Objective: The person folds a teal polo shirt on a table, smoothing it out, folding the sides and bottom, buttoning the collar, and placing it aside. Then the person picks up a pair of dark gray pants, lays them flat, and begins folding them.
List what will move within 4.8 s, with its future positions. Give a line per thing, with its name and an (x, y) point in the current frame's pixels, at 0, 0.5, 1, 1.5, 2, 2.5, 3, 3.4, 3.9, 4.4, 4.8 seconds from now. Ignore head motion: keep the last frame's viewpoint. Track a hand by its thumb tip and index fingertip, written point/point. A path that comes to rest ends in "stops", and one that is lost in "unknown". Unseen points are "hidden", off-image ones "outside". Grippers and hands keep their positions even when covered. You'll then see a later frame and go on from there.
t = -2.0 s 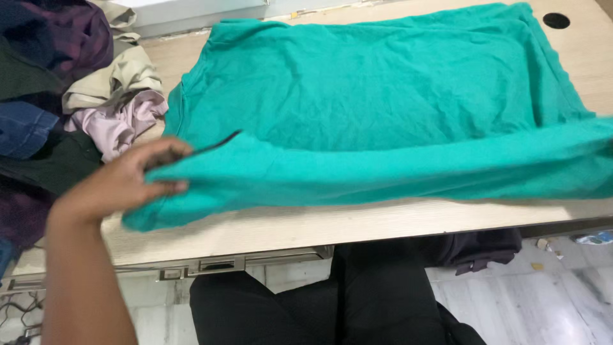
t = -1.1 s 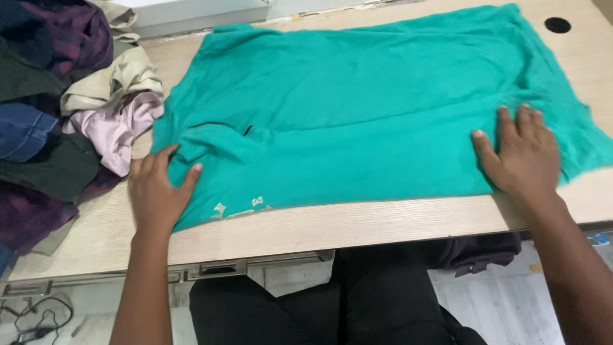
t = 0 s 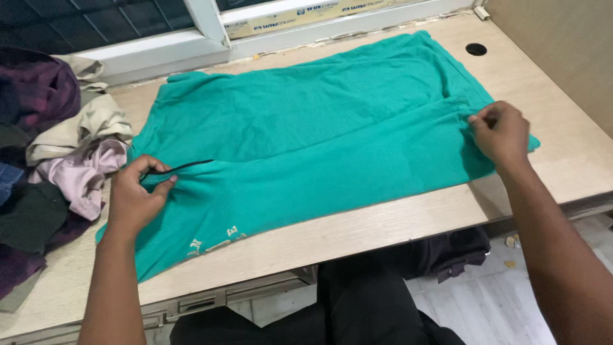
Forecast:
teal polo shirt: (316, 146) (316, 150) (326, 151) (317, 161) (322, 165) (321, 164) (325, 166) (327, 156) (338, 176) (332, 173) (326, 173)
left hand: (175, 179)/(162, 172) (196, 190)/(182, 180) (175, 144)/(161, 138) (163, 72)/(156, 76) (188, 87)/(164, 104) (170, 66)/(152, 66) (156, 68)/(157, 71) (134, 71)/(136, 67) (141, 175)/(153, 178) (204, 162)/(189, 145) (190, 161)/(187, 149)
right hand: (469, 120)/(480, 119) (449, 121)/(462, 108) (454, 86)/(457, 83) (422, 43)/(419, 41) (420, 54)/(428, 36) (430, 51)/(440, 45) (445, 35)/(443, 38) (467, 23)/(456, 26) (490, 92)/(493, 88) (445, 109)/(448, 96) (458, 100)/(450, 96)

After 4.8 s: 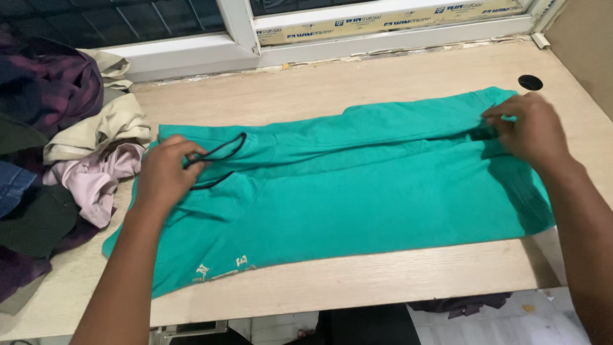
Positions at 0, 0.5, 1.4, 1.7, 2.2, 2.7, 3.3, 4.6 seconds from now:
left hand: (205, 168)/(203, 154) (194, 182)/(202, 173) (228, 208)/(204, 180) (213, 212)/(186, 185) (217, 215)/(174, 194) (217, 216)/(176, 194) (173, 194)/(168, 182) (140, 275)/(162, 250)
right hand: (498, 124)/(489, 118) (484, 135)/(478, 130) (356, 184)/(368, 151) (353, 191)/(366, 156) (353, 191)/(367, 157) (478, 120)/(492, 117) (471, 140)/(470, 126) (526, 204)/(520, 186)

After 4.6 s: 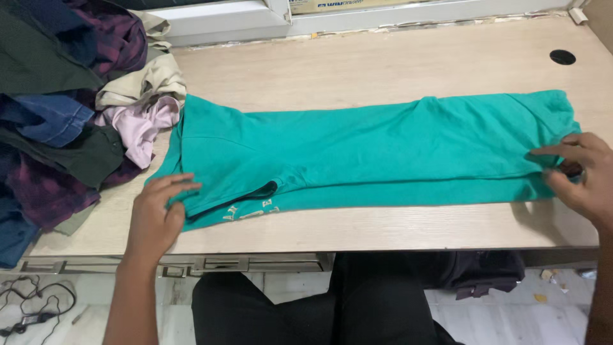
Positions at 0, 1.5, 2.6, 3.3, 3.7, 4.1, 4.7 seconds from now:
teal polo shirt: (374, 156) (375, 155) (370, 148) (370, 148) (371, 144) (361, 153) (369, 149)
left hand: (176, 204)/(196, 185) (245, 71)/(218, 38) (237, 118)/(215, 97) (175, 175)/(165, 173) (238, 78)/(232, 66) (265, 93)/(264, 77) (216, 79)/(214, 70)
right hand: (548, 176)/(543, 158) (319, 119)/(301, 103) (320, 123)/(322, 106) (384, 117)/(384, 106) (397, 109)/(404, 104) (395, 116)/(403, 113) (402, 110)/(408, 109)

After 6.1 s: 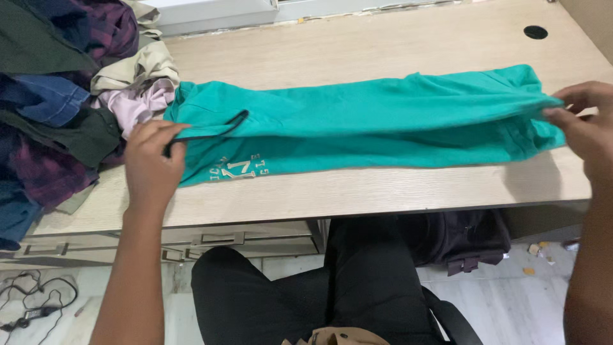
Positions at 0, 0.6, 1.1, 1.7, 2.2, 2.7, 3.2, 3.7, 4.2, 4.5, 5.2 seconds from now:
teal polo shirt: (354, 125) (347, 125) (343, 120) (341, 120) (347, 114) (344, 116) (354, 124) (355, 123) (358, 122) (355, 120) (422, 110)
left hand: (179, 141)/(186, 130) (199, 162)/(204, 149) (239, 89)/(236, 79) (238, 88)/(229, 84) (237, 101)/(227, 108) (260, 150)/(244, 141) (283, 143)/(267, 119) (210, 157)/(192, 145) (187, 157)/(167, 163) (169, 129)/(155, 118) (410, 128)/(402, 117)
right hand: (545, 117)/(555, 106) (540, 120)/(544, 120) (483, 68)/(502, 74) (514, 64)/(531, 73) (528, 81)/(544, 90) (509, 128)/(546, 100) (427, 113)/(438, 99) (362, 140)/(374, 115) (363, 140)/(377, 115) (363, 139)/(377, 118) (452, 92)/(422, 94)

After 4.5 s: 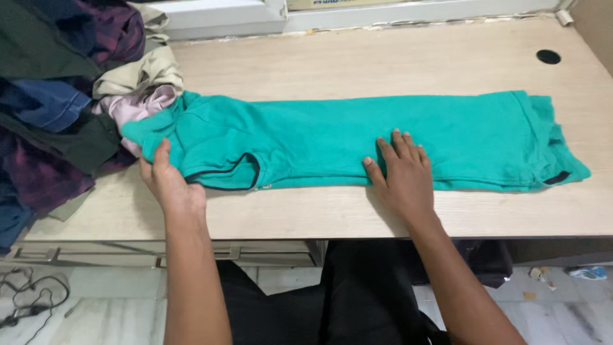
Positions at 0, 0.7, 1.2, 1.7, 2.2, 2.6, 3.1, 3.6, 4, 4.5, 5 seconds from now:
teal polo shirt: (359, 141) (429, 134) (425, 132) (453, 144) (469, 136) (389, 163) (319, 157) (319, 154) (321, 146) (321, 147) (326, 149)
left hand: (170, 141)/(157, 129) (415, 153)/(408, 141) (294, 108)/(289, 105) (333, 107)/(321, 103) (368, 104)/(354, 97) (307, 155)/(294, 141) (263, 111)/(267, 101) (301, 95)/(311, 81) (290, 58)/(285, 62) (317, 70)/(312, 53) (322, 87)/(310, 73)
right hand: (367, 159)/(382, 138) (461, 118)/(429, 117) (434, 129)/(443, 85) (554, 159)/(558, 138) (574, 135)/(584, 109) (482, 152)/(492, 134) (372, 86)/(373, 60) (356, 87)/(346, 72) (370, 81)/(359, 73) (355, 73)/(344, 58) (327, 87)/(342, 82)

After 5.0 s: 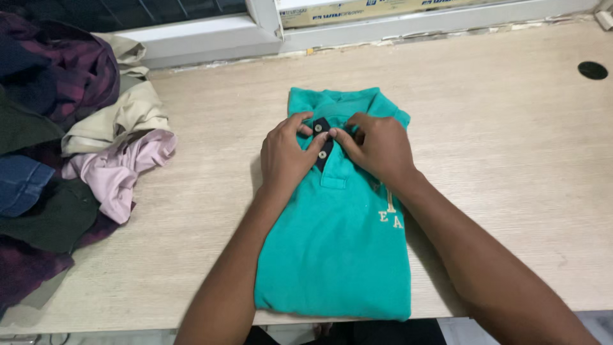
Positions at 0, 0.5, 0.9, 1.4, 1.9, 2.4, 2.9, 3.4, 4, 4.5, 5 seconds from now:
left hand: (327, 134)/(312, 117) (325, 134)/(320, 129) (329, 137)/(323, 134) (326, 126)/(322, 131) (323, 127)/(323, 130) (329, 129)/(324, 127) (330, 133)/(324, 134) (329, 126)/(325, 131) (325, 133)/(327, 130) (330, 124)/(327, 123) (328, 124)/(325, 123)
right hand: (333, 134)/(350, 126) (355, 130)/(358, 118) (347, 139)/(348, 127) (343, 127)/(342, 127) (345, 133)/(335, 127) (335, 135)/(334, 130) (337, 139)/(336, 132) (337, 131)/(337, 125) (327, 137)/(340, 131) (343, 127)/(344, 122) (350, 138)/(338, 127)

